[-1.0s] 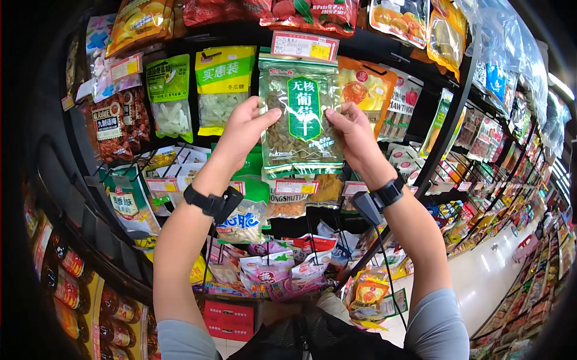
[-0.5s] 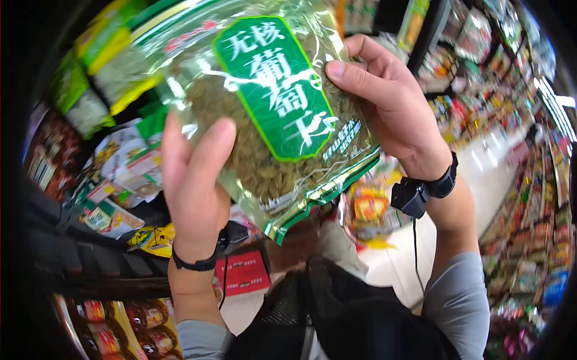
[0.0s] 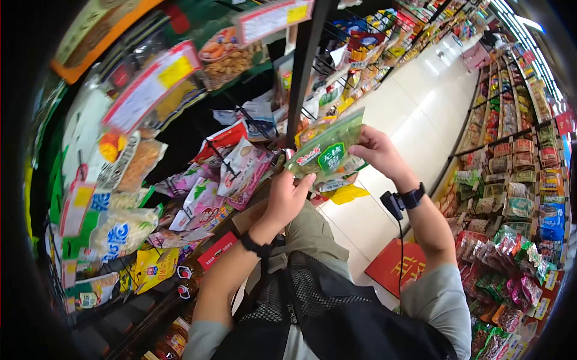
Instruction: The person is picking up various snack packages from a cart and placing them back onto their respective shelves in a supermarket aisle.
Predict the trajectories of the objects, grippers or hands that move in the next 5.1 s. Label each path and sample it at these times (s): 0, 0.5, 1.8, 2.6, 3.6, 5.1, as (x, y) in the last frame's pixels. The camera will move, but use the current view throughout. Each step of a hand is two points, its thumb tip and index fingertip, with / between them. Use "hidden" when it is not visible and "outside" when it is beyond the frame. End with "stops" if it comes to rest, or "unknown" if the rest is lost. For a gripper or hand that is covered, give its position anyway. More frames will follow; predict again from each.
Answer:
green bag of seedless raisins: (329, 151) (334, 169) (325, 166) stops
yellow and green bag of winter melon candy: hidden hidden hidden hidden (217, 210) (313, 179)
right hand: (351, 150)/(344, 136) (346, 165)/(344, 161) unknown

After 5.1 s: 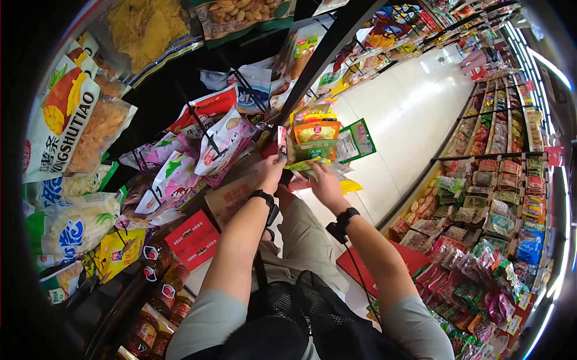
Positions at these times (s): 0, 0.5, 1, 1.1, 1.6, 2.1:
yellow and green bag of winter melon candy: (308, 166) (308, 165) (315, 165) (316, 166) (322, 166) (322, 166)
clear snack pack with red and black header: (282, 144) (289, 139) (318, 184) (332, 193) (426, 197) (452, 182)
left hand: (284, 158)/(279, 156) (290, 152)/(288, 156) (303, 193)/(303, 194) (314, 191)/(314, 193) (424, 194)/(423, 181) (451, 180)/(449, 173)
right hand: (313, 177)/(310, 163) (301, 177)/(306, 164) (329, 190)/(326, 181) (340, 207)/(336, 200) (432, 205)/(430, 209) (458, 185)/(456, 189)

